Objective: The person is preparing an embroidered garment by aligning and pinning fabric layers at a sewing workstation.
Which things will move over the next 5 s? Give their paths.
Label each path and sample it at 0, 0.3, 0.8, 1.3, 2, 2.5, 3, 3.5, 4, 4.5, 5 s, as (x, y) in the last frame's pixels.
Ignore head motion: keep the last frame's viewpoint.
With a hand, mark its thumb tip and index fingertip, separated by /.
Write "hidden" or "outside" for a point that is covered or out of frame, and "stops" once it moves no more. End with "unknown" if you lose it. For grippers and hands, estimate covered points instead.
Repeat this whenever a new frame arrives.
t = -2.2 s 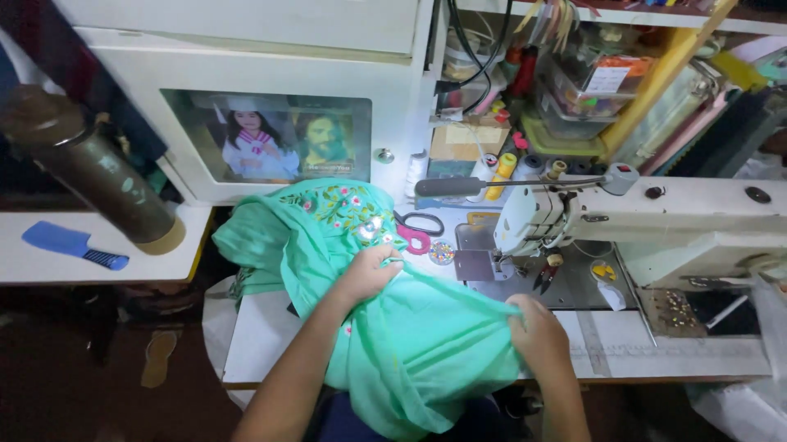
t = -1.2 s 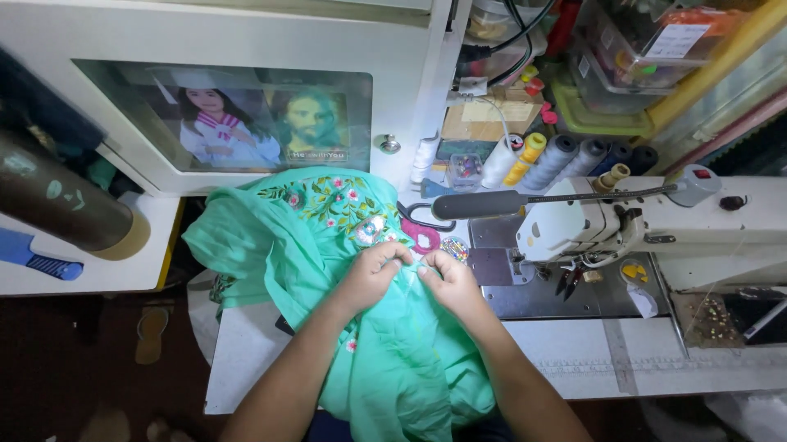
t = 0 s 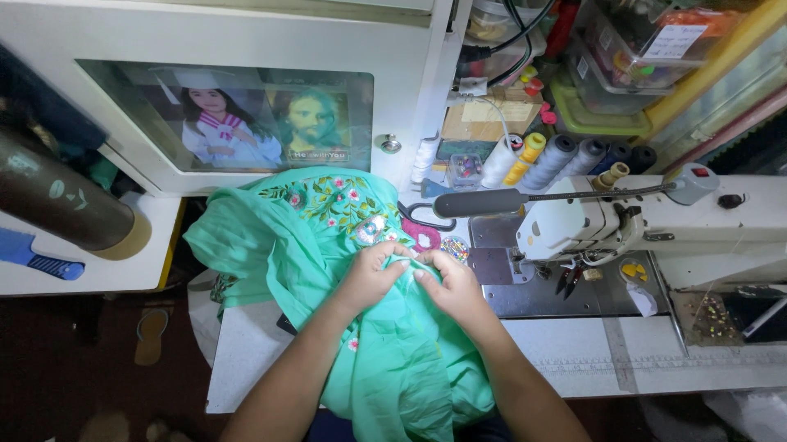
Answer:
right hand: (416, 274)/(416, 263) (422, 267)/(421, 266) (420, 271)/(421, 268) (421, 271)/(419, 268) (421, 276)/(418, 272) (422, 281)/(413, 277) (419, 273)/(419, 273) (417, 278)/(418, 278) (462, 253)/(462, 254) (449, 257)/(460, 262) (455, 249)/(461, 257)

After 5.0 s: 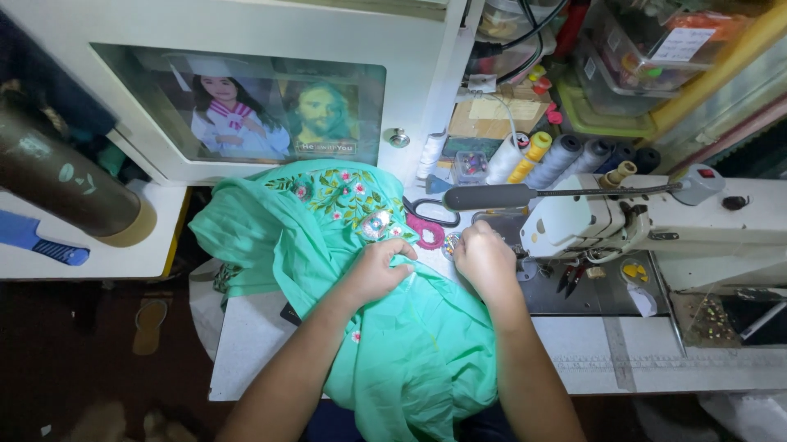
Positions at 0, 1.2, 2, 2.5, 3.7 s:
small sewing pin: hidden (469, 244) (425, 259) stops
left hand: (408, 267)/(416, 259) (408, 265)/(416, 257) (407, 260)/(413, 247) (407, 260)/(412, 245) (404, 256)/(407, 237)
right hand: (459, 246)/(466, 253) (473, 247)/(473, 256) (431, 269)/(431, 276) (432, 268)/(431, 275) (423, 273)/(427, 285)

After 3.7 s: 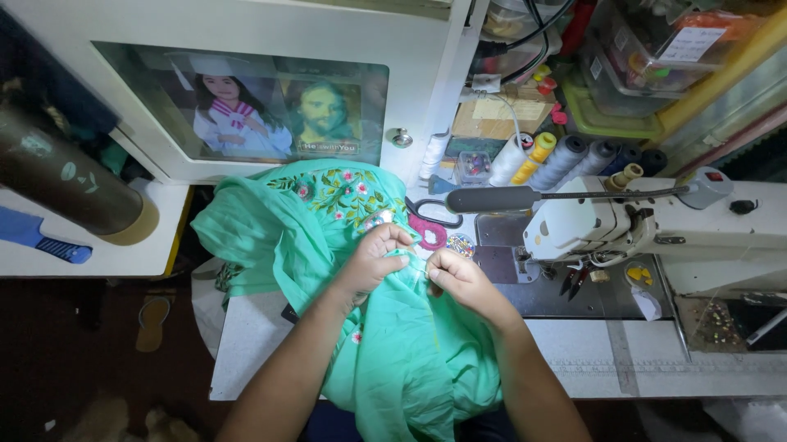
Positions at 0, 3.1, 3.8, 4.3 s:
mint green embroidered garment: (364, 289) outside (345, 377) (329, 389)
small sewing pin: (424, 262) (206, 374) hidden hidden
left hand: (407, 257)/(410, 238) (176, 437)/(151, 388) (203, 292)/(206, 287) (195, 301)/(202, 292)

